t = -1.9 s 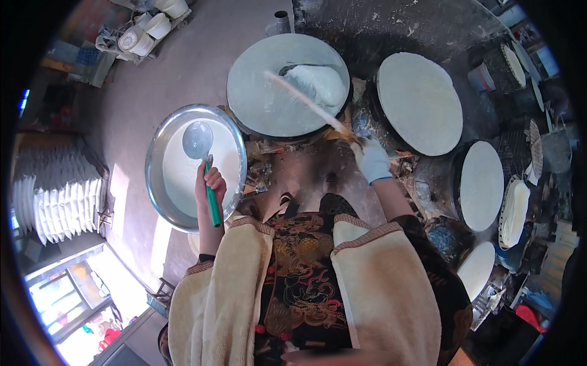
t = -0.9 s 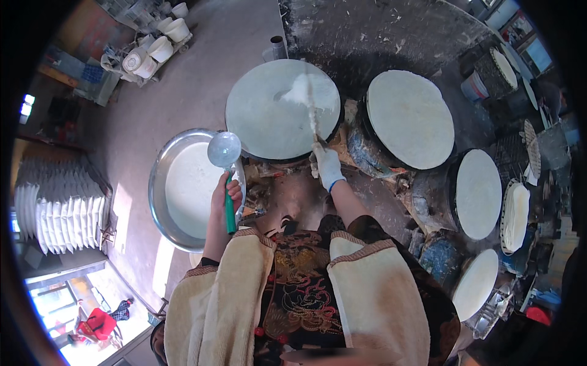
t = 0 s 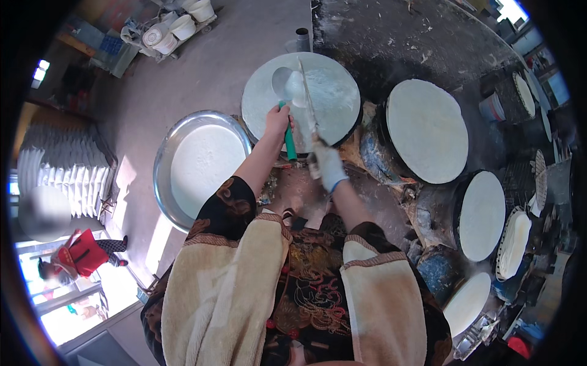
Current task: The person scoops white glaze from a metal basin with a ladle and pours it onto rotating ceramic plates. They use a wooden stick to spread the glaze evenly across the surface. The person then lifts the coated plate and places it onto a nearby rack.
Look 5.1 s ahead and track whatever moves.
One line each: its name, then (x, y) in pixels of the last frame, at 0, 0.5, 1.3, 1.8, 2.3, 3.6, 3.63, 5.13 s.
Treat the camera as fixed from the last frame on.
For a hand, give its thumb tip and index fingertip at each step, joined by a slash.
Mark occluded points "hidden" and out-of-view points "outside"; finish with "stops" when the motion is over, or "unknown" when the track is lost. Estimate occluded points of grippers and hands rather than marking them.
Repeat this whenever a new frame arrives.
metal ladle with green handle: (285, 105) (262, 110) (211, 190) (176, 190) (202, 183) (239, 166) (245, 164) (422, 311)
long flat wooden spreading stick: (309, 108) (324, 120) (347, 178) (349, 174) (365, 147) (233, 179) (239, 177) (415, 313)
left hand: (288, 107)/(289, 109) (259, 112)/(259, 123) (211, 187)/(214, 193) (184, 205)/(174, 193) (204, 182)/(207, 184) (244, 181)/(245, 196) (250, 179)/(249, 193) (418, 314)/(420, 311)
right hand: (315, 145)/(310, 151) (338, 139)/(333, 138) (360, 230)/(369, 219) (362, 223)/(370, 212) (359, 203)/(372, 192) (384, 174)/(387, 170) (393, 179)/(396, 175) (369, 362)/(371, 362)

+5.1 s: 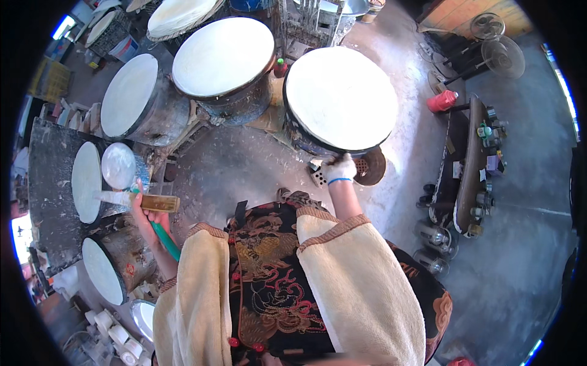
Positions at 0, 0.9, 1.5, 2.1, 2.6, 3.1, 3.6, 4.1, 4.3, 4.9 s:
metal ladle with green handle: (134, 190) (219, 155) (198, 169) (180, 185) (176, 185) (179, 197) (172, 216) (162, 223) (158, 227) (167, 206)
long flat wooden spreading stick: (136, 199) (233, 153) (328, 117) (326, 116) (337, 117) (263, 95) (138, 104) (153, 243) (154, 244) (156, 223)
left hand: (135, 196)/(138, 190) (225, 165)/(227, 163) (206, 176)/(207, 176) (184, 188)/(189, 189) (178, 190)/(184, 188) (183, 200)/(187, 201) (174, 216)/(180, 216) (171, 228)/(180, 236) (165, 232)/(166, 226) (170, 214)/(173, 203)
right hand: (347, 151)/(344, 150) (248, 171)/(247, 155) (341, 152)/(332, 158) (344, 148)/(336, 153) (352, 149)/(346, 158) (286, 133)/(285, 142) (178, 115)/(186, 123) (208, 195)/(213, 193) (273, 140)/(282, 138) (320, 128)/(318, 111)

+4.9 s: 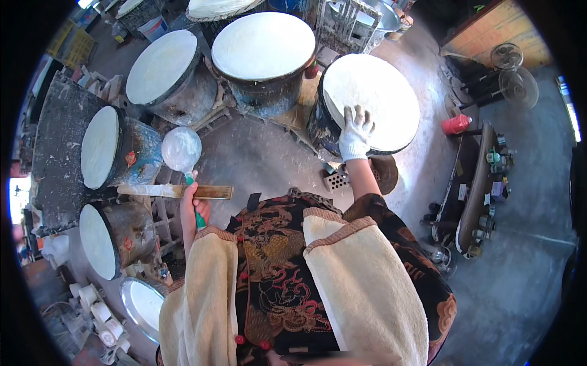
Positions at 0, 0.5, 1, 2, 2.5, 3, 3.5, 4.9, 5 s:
metal ladle with green handle: (189, 175) (181, 175) (185, 171) (131, 179) (119, 161) (120, 144) (116, 213) (174, 318) (177, 317)
long flat wooden spreading stick: (174, 191) (170, 191) (173, 184) (125, 194) (115, 174) (115, 154) (114, 229) (136, 296) (143, 296)
thin round white sheet: (371, 102) (371, 98) (398, 53) outside outside outside stops
left hand: (192, 184)/(195, 174) (185, 182)/(187, 171) (189, 175)/(194, 167) (136, 180)/(139, 188) (122, 163)/(128, 171) (125, 144)/(128, 150) (120, 209)/(125, 214) (172, 316)/(176, 313) (175, 316)/(181, 315)
right hand: (349, 127)/(350, 111) (371, 133)/(374, 127) (436, 63)/(442, 61) outside outside (261, 3)/(263, 9) (146, 89)/(149, 96) (128, 278)/(130, 274) (130, 284)/(132, 279)

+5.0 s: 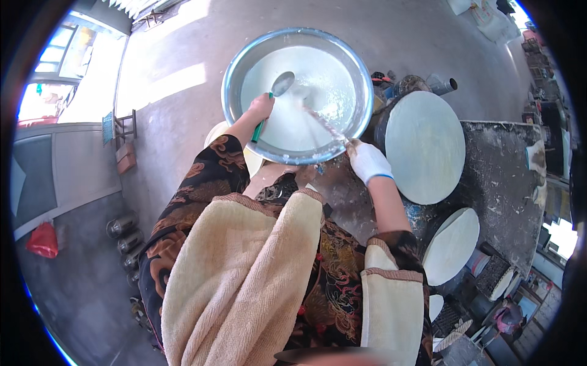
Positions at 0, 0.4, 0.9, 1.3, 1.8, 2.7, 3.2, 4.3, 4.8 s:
metal ladle with green handle: (272, 97) (292, 107) outside (282, 64) (302, 88) (360, 168) (369, 271) outside outside
long flat wooden spreading stick: (328, 128) (318, 136) (390, 43) (348, 119) (374, 160) (367, 212) (350, 288) (242, 365) (252, 362)
left hand: (275, 99)/(270, 104) (295, 104)/(297, 108) outside (283, 56)/(282, 64) (298, 84)/(297, 91) (361, 165)/(359, 173) (368, 274)/(363, 274) outside outside
right hand: (355, 144)/(357, 142) (332, 163)/(335, 159) (407, 126)/(387, 124) (371, 163)/(359, 163) (393, 197)/(385, 191) (365, 246)/(352, 241) (316, 299)/(315, 288) (233, 356)/(235, 351) (248, 355)/(247, 351)

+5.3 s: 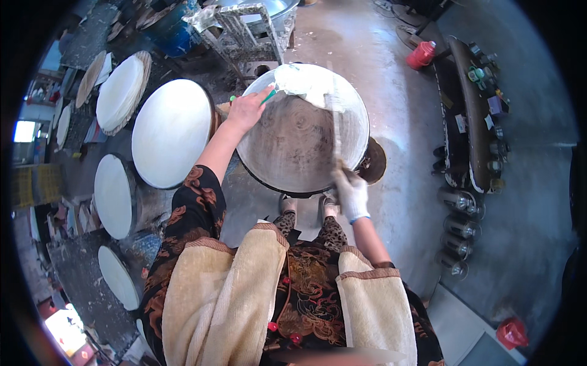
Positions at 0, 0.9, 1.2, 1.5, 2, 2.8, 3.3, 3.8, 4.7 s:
metal ladle with green handle: (274, 90) (243, 156) (247, 163) (249, 183) (277, 204) (194, 240) (214, 264) (174, 265) (168, 273)
long flat wooden spreading stick: (337, 142) (344, 115) (307, 143) (313, 100) (288, 108) (293, 115) (291, 131) (340, 152) (277, 173)
left hand: (263, 105)/(273, 87) (245, 174)/(237, 158) (253, 181)/(241, 168) (256, 200)/(244, 188) (280, 223)/(273, 210) (198, 237)/(206, 239) (209, 262)/(211, 257) (171, 268)/(172, 254) (165, 277)/(168, 264)
right hand: (337, 170)/(339, 166) (362, 132)/(355, 126) (331, 152)/(326, 150) (340, 109)/(333, 105) (333, 109)/(327, 109) (347, 105)/(341, 104) (341, 108)/(336, 109) (395, 186)/(392, 184) (310, 206)/(316, 199)

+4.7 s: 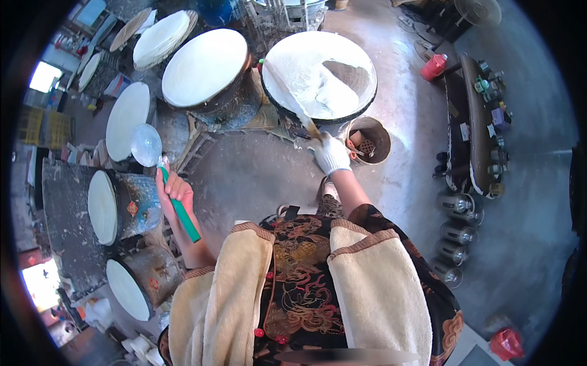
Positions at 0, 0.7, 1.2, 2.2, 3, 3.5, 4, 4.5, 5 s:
metal ladle with green handle: (162, 168) (191, 146) (218, 128) (266, 131) (300, 81) (304, 82) (273, 103) (198, 198) (171, 226)
long flat wooden spreading stick: (293, 103) (351, 88) (354, 74) (373, 96) (346, 96) (329, 86) (367, 67) (330, 80) (148, 236)
left hand: (158, 173)/(166, 158) (185, 149)/(197, 135) (211, 133)/(225, 120) (265, 131)/(271, 136) (303, 80)/(305, 85) (305, 79)/(308, 83) (272, 98)/(275, 108) (197, 197)/(204, 192) (169, 223)/(174, 223)
right hand: (319, 138)/(324, 137) (377, 126)/(381, 127) (382, 111)/(384, 112) (368, 115)/(363, 115) (348, 124)/(349, 123) (345, 114)/(340, 122) (372, 98)/(375, 84) (337, 105)/(337, 98) (184, 225)/(185, 220)

